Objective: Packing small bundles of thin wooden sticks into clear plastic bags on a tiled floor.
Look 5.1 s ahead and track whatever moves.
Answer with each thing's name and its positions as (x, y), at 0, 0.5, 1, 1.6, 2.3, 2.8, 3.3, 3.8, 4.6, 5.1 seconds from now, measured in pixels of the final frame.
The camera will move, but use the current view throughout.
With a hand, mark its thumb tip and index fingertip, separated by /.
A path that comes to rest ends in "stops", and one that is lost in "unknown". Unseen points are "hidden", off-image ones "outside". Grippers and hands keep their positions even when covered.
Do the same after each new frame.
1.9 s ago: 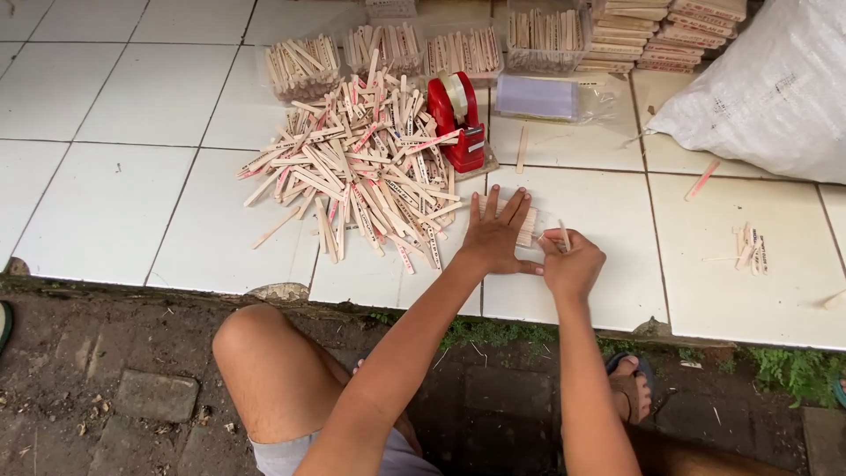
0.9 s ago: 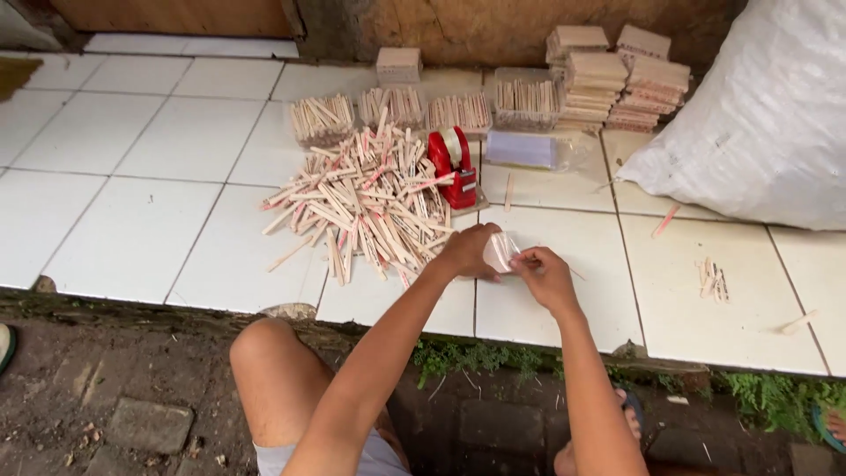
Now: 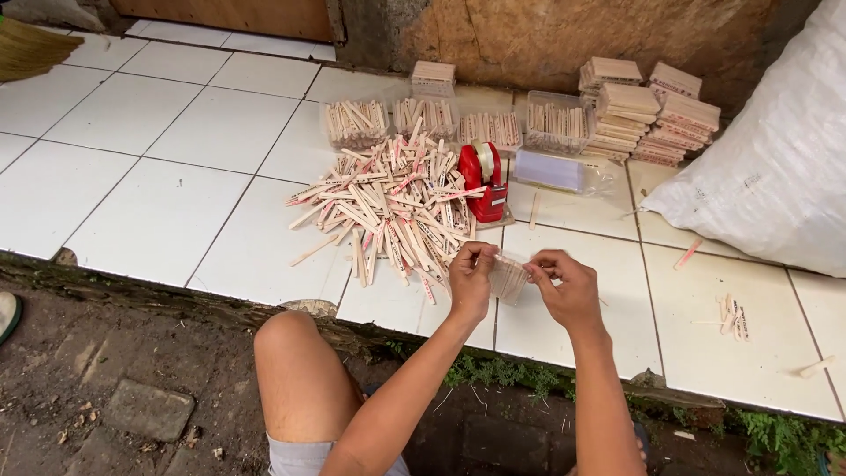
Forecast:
clear plastic bag of wooden sticks: (508, 278) (511, 273) (510, 271) (506, 273) (505, 269) (506, 264) (503, 267) (495, 268) stops
left hand: (492, 246)/(499, 250) (495, 249)/(500, 254) (493, 260)/(479, 255) (491, 260)/(488, 252) (488, 258)/(490, 254) (488, 253)/(490, 250) (487, 256)/(487, 247) (479, 251)/(486, 249) (472, 265)/(485, 262) (471, 266)/(482, 265)
right hand: (529, 264)/(530, 264) (529, 260)/(524, 265) (528, 269)/(545, 258) (521, 269)/(534, 260) (518, 265)/(523, 262) (524, 255)/(527, 253) (520, 257)/(523, 252) (515, 259)/(515, 253) (521, 267)/(516, 271) (509, 269)/(511, 269)

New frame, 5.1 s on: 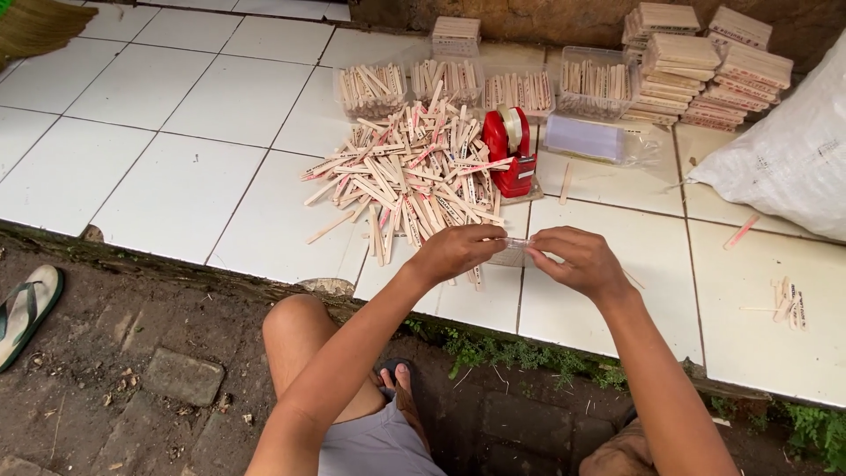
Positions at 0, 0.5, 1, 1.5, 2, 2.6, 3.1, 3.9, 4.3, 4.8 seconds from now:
clear plastic bag of wooden sticks: (513, 250) (511, 250) (517, 247) (512, 240) (510, 232) (513, 230) (511, 230) (515, 229) stops
left hand: (490, 244)/(503, 244) (499, 253)/(505, 227) (510, 247)/(516, 240) (510, 248)/(515, 233) (507, 238)/(513, 229) (505, 235)/(512, 226) (504, 236)/(512, 226) (506, 235)/(513, 222) (504, 227)/(514, 213) (509, 230)/(519, 217)
right hand: (532, 249)/(534, 249) (529, 248)/(535, 250) (543, 230)/(544, 222) (524, 240)/(524, 234) (521, 236)/(522, 229) (521, 148)/(527, 152) (529, 169)/(528, 173) (525, 191)/(526, 193) (528, 232)/(527, 234) (520, 225)/(521, 233)

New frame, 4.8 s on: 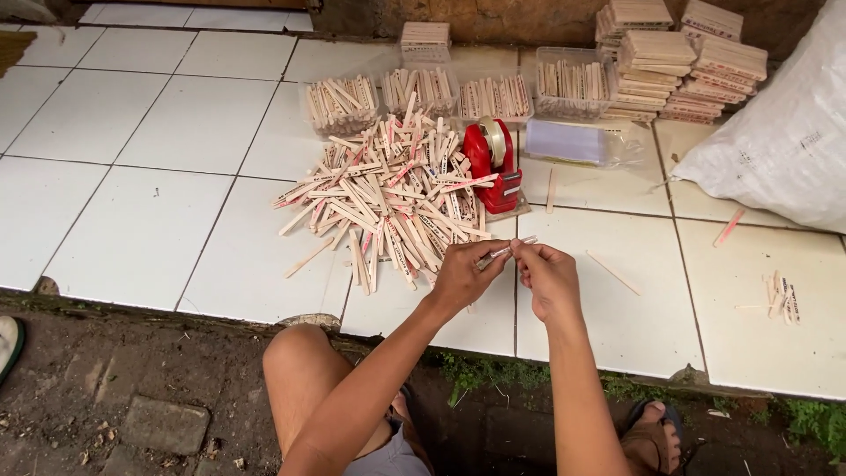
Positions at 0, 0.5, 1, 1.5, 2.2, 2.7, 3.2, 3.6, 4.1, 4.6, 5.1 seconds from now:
clear plastic bag of wooden sticks: hidden hidden (538, 258) (537, 312) (596, 353) (679, 283) outside outside outside (479, 20) (479, 20)
left hand: (503, 256)/(513, 243) (501, 251)/(508, 237) (503, 255)/(515, 240) (515, 278)/(516, 246) (551, 326)/(540, 260) (564, 274)/(559, 247) (536, 322)/(533, 315) (532, 309)/(533, 309) (524, 204)/(525, 205) (376, 231)/(339, 206) (338, 237)/(314, 208)
right hand: (513, 248)/(514, 257) (518, 254)/(513, 251) (512, 252)/(525, 247) (549, 280)/(557, 262) (531, 303)/(545, 261) (583, 265)/(600, 212) (713, 22)/outside (698, 69)/(685, 36) (588, 201)/(594, 184) (479, 204)/(482, 199) (420, 181)/(435, 167)

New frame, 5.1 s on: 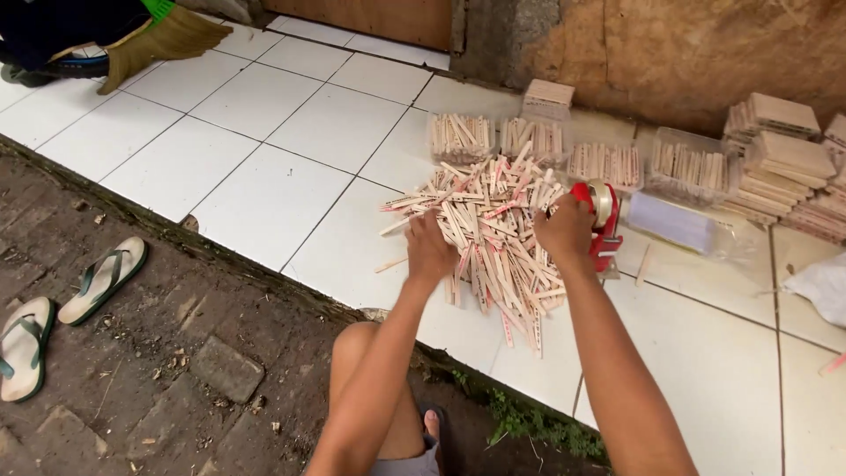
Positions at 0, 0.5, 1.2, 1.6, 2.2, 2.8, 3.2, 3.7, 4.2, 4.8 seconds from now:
handful of wooden sticks: hidden (502, 187) (500, 182) (521, 169) (501, 181) (594, 204) (746, 333) (707, 340) (664, 315) (672, 313)
left hand: (450, 244)/(436, 213) (463, 206)/(436, 201) (460, 214)/(434, 192) (483, 168)/(471, 163) (490, 176)/(490, 193) (592, 230)/(581, 205) (748, 359)/(737, 316) (741, 394)/(725, 324) (704, 336)/(677, 300) (710, 332)/(684, 297)
right hand: (539, 214)/(557, 205) (502, 195)/(542, 189) (496, 203)/(517, 204) (515, 200)/(531, 182) (479, 204)/(500, 178) (557, 209)/(573, 200) (694, 333)/(734, 316) (676, 345)/(728, 311) (723, 352)/(747, 312) (771, 343)/(751, 330)

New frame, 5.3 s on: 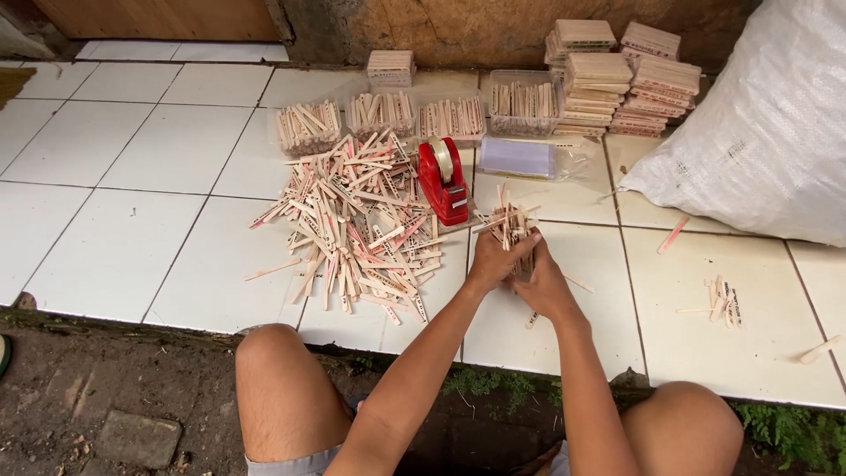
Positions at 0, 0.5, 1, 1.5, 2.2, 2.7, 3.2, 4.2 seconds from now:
handful of wooden sticks: (512, 234) (528, 242) (523, 242) (517, 240) (570, 245) (557, 243) (536, 259) (507, 269)
left hand: (536, 242)/(524, 228) (548, 261)/(536, 227) (549, 258)/(535, 214) (550, 240)/(549, 242) (513, 237)/(520, 239) (526, 252)/(528, 231) (578, 243)/(588, 218) (480, 225)/(526, 229)
right hand: (505, 278)/(533, 233) (504, 266)/(515, 241) (505, 257)/(525, 233) (503, 248)/(515, 237) (545, 232)/(563, 232) (534, 229)/(548, 219) (507, 244)/(519, 249) (498, 252)/(492, 246)

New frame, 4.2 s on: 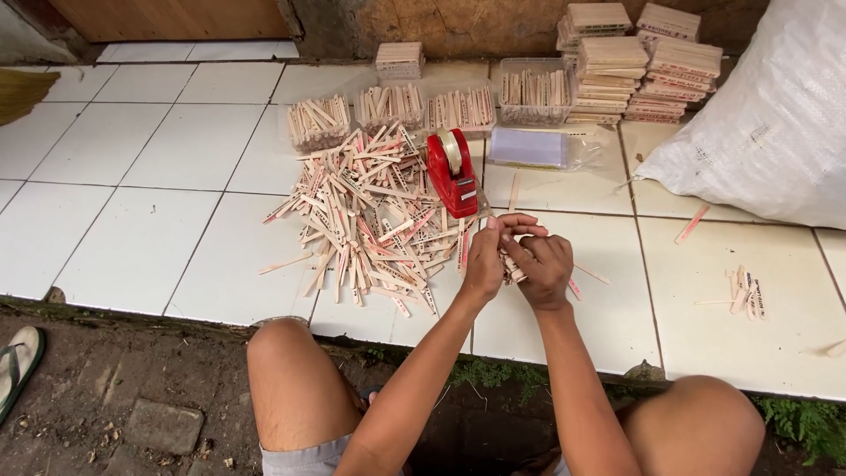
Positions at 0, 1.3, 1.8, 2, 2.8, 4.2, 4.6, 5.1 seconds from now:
handful of wooden sticks: (516, 260) (521, 257) (567, 252) (580, 263) (565, 272) (561, 254) (571, 240) (555, 245)
small bunch of wooden sticks: hidden hidden hidden hidden hidden (381, 214) (412, 199) (512, 245)
left hand: (487, 216)/(534, 220) (500, 241)/(513, 243) (470, 235)/(494, 245) (464, 238)/(470, 251) (523, 246)/(510, 242) (392, 229)/(386, 218) (418, 207)/(421, 210) (509, 234)/(523, 251)
right hand: (507, 244)/(500, 238) (507, 254)/(521, 238) (539, 250)/(563, 233) (566, 281)/(590, 264) (565, 292)/(580, 282) (567, 274)/(580, 261) (562, 254)/(573, 243) (524, 240)/(536, 242)

